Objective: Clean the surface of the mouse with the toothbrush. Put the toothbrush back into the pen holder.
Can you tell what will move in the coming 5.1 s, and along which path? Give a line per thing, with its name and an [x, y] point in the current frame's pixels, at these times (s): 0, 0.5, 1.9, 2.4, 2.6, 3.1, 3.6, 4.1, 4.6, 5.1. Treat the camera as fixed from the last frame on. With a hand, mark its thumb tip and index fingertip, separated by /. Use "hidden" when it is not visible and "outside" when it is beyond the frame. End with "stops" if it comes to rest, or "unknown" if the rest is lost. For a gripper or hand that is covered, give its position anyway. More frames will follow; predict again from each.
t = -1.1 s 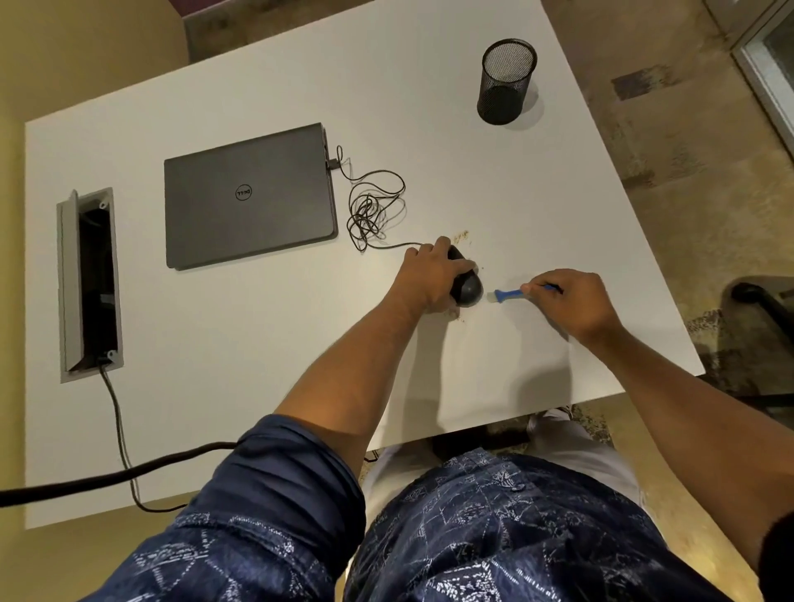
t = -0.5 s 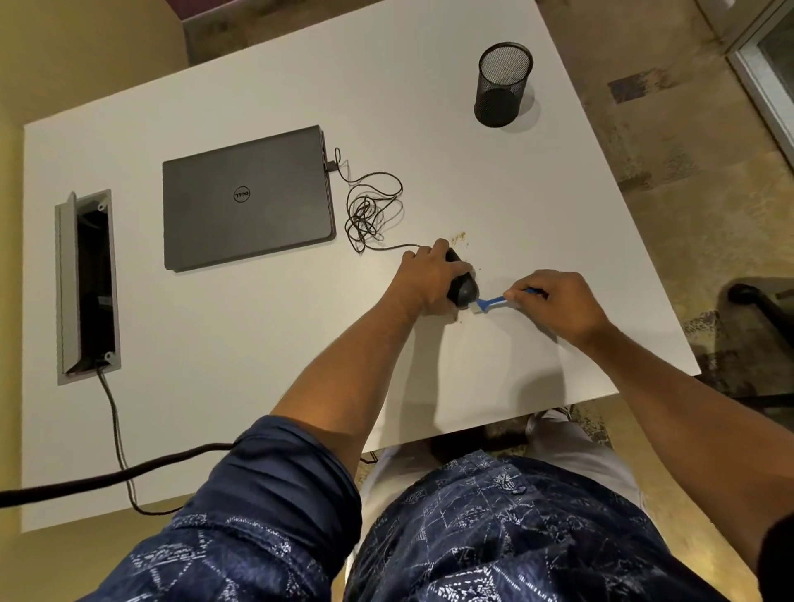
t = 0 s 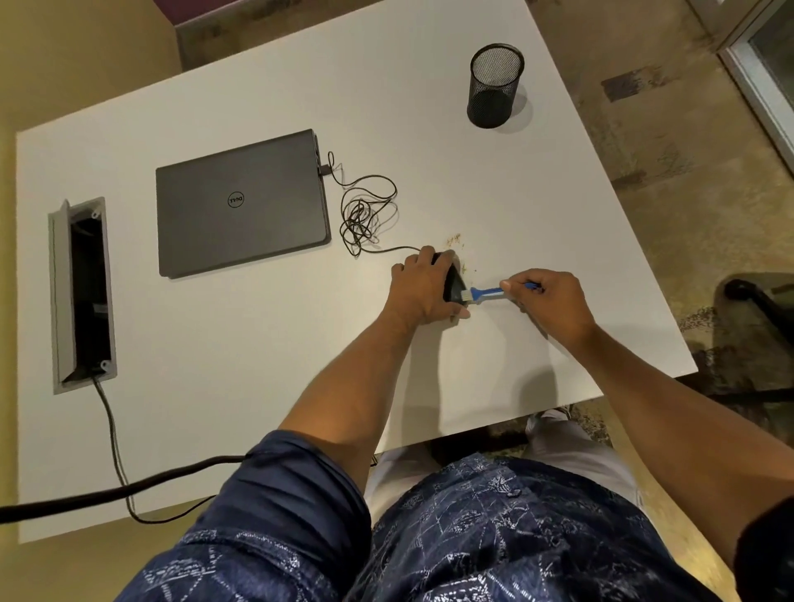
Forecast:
small blue toothbrush: [494, 292] [500, 271] [473, 259] [492, 272] [491, 251] [438, 283] [467, 281] [488, 288] [500, 278] [493, 196]
left hand: [469, 315]/[449, 255] [468, 313]/[422, 243] [448, 308]/[422, 258] [449, 309]/[424, 258] [447, 309]/[424, 258] [419, 302]/[422, 256] [418, 303]/[424, 257] [458, 304]/[432, 253] [456, 305]/[436, 254] [478, 211]/[480, 197]
right hand: [506, 285]/[506, 289] [510, 260]/[511, 273] [481, 249]/[483, 256] [498, 259]/[500, 269] [500, 241]/[500, 252] [439, 272]/[443, 277] [476, 274]/[482, 286] [497, 279]/[499, 284] [504, 269]/[507, 275] [483, 198]/[482, 199]

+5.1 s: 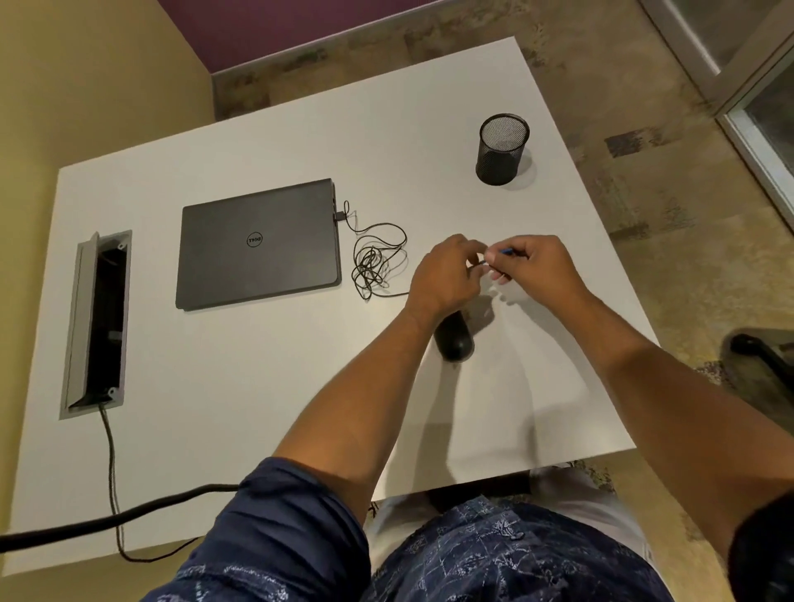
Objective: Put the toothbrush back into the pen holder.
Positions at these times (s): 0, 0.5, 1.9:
small blue toothbrush: [499, 253] [514, 150] [511, 140]
left hand: [484, 266]/[487, 252] [500, 165]/[506, 166] [499, 189]/[499, 142]
right hand: [489, 255]/[488, 255] [514, 145]/[510, 147] [530, 147]/[518, 121]

